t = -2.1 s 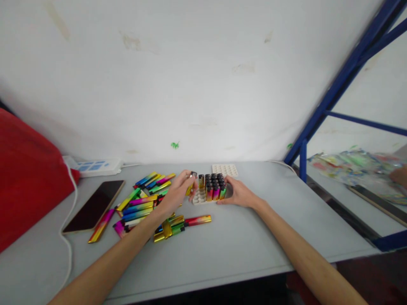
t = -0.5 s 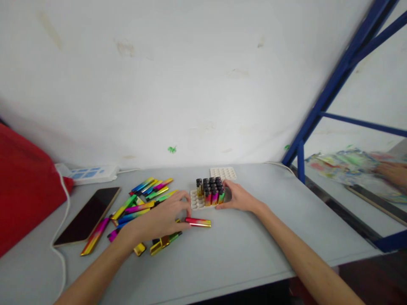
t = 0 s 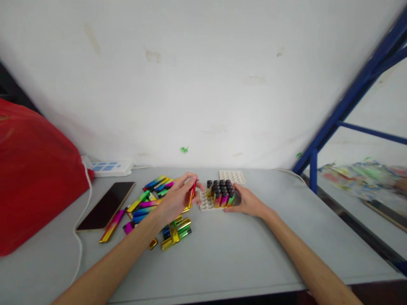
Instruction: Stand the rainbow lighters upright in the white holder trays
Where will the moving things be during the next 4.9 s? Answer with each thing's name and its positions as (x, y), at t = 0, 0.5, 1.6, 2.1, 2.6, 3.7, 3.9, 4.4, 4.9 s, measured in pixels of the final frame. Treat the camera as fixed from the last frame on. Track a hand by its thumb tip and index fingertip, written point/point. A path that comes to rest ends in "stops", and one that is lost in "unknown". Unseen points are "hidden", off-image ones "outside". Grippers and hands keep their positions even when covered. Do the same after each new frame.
red and gold lighter: (191, 196) (195, 192) (209, 194) stops
left hand: (198, 178)/(197, 183) (197, 179)/(200, 195) (211, 191)/(210, 189) (213, 194)/(214, 186) (162, 177)/(162, 175) (199, 180)/(201, 188) (196, 181)/(196, 197) (198, 185)/(199, 200) (201, 184)/(201, 193)

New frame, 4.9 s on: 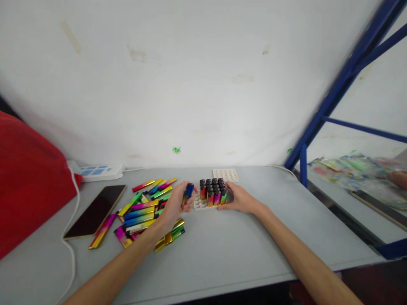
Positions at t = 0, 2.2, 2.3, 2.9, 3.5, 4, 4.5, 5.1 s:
blue and gold lighter: (187, 194) (204, 195) (204, 195) (204, 195) (204, 195) (204, 195) hidden hidden
pink and gold lighter: (102, 230) (113, 201) (136, 190) (176, 185) (176, 192) (194, 192) (205, 197) (204, 200)
left hand: (193, 183)/(194, 192) (121, 205)/(119, 203) (145, 193)/(145, 191) (182, 182)/(181, 188) (180, 182)/(179, 197) (201, 190)/(202, 193) (206, 200)/(209, 197) (147, 178)/(145, 177)

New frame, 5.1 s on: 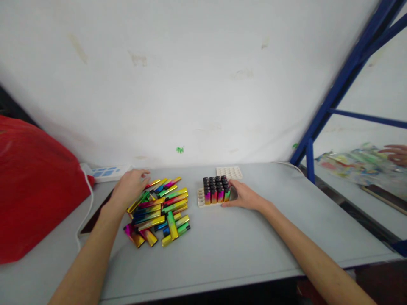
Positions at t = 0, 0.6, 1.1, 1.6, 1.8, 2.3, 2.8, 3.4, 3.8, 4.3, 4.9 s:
red and gold lighter: (150, 184) (151, 168) (186, 185) (186, 188) (187, 187) (188, 190) (194, 186) (199, 188) stops
pink and gold lighter: (172, 182) (172, 182) (172, 182) (172, 182) (172, 182) (172, 182) (172, 182) (172, 182) (172, 182) (172, 181) (189, 188)
left hand: (153, 178)/(151, 177) (154, 163)/(153, 163) (190, 175)/(189, 190) (197, 183)/(188, 196) (198, 186)/(190, 196) (201, 183)/(195, 192) (201, 181)/(201, 186) (204, 187)/(205, 187) (184, 183)/(184, 176) (174, 183)/(171, 181) (192, 177)/(195, 190)

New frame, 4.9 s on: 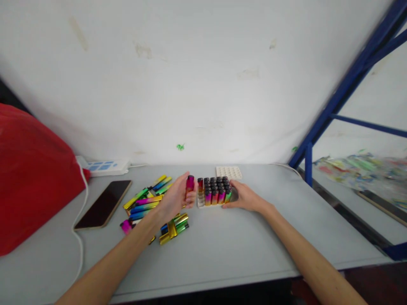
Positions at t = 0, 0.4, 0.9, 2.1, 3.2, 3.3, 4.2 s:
pink and gold lighter: (189, 186) (189, 188) (196, 187) (200, 188) (200, 188) (200, 188) hidden
gold lighter: (160, 182) (160, 182) (160, 182) (157, 181) (182, 184) (184, 186) (200, 190)
left hand: (193, 175)/(196, 188) (193, 182)/(190, 192) (199, 183)/(200, 183) (160, 180)/(157, 178) (185, 172)/(188, 187) (187, 176)/(186, 189) (200, 189)/(202, 187)

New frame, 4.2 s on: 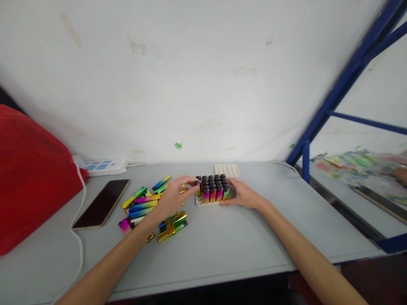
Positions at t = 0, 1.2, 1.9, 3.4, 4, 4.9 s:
blue and gold lighter: (161, 183) (161, 181) (170, 173) (184, 186) (198, 190) (198, 192)
left hand: (198, 187)/(201, 185) (160, 182)/(157, 183) (174, 163)/(174, 169) (188, 177)/(189, 188) (199, 192)/(200, 188) (167, 187)/(164, 188)

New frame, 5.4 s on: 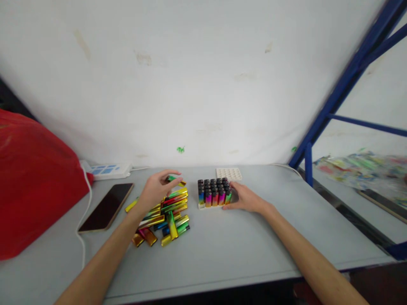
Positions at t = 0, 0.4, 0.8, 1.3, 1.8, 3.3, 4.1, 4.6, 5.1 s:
white holder tray: (214, 203) (214, 203) (214, 203) (214, 203) (214, 203) (214, 203) (213, 201) (204, 184) (205, 182)
green and gold lighter: (176, 180) (184, 186) (186, 189) (191, 189) (201, 199) (200, 199) (200, 199) (200, 199) hidden
green and gold lighter: hidden (137, 201) (137, 201) (137, 201) (137, 201) (144, 197) (180, 184) (180, 184) (195, 169)
left hand: (183, 179)/(180, 178) (191, 177)/(193, 183) (189, 181)/(189, 193) (195, 184)/(195, 186) (201, 197)/(203, 193) (149, 197)/(146, 200) (187, 175)/(191, 185) (189, 179)/(187, 189) (204, 182)/(203, 172)
right hand: (223, 209)/(228, 193) (223, 209)/(227, 192) (223, 209)/(227, 192) (224, 209)/(227, 192) (224, 210)/(227, 193) (223, 210)/(227, 193) (221, 207)/(227, 192) (209, 189)/(215, 178) (236, 189)/(234, 180)

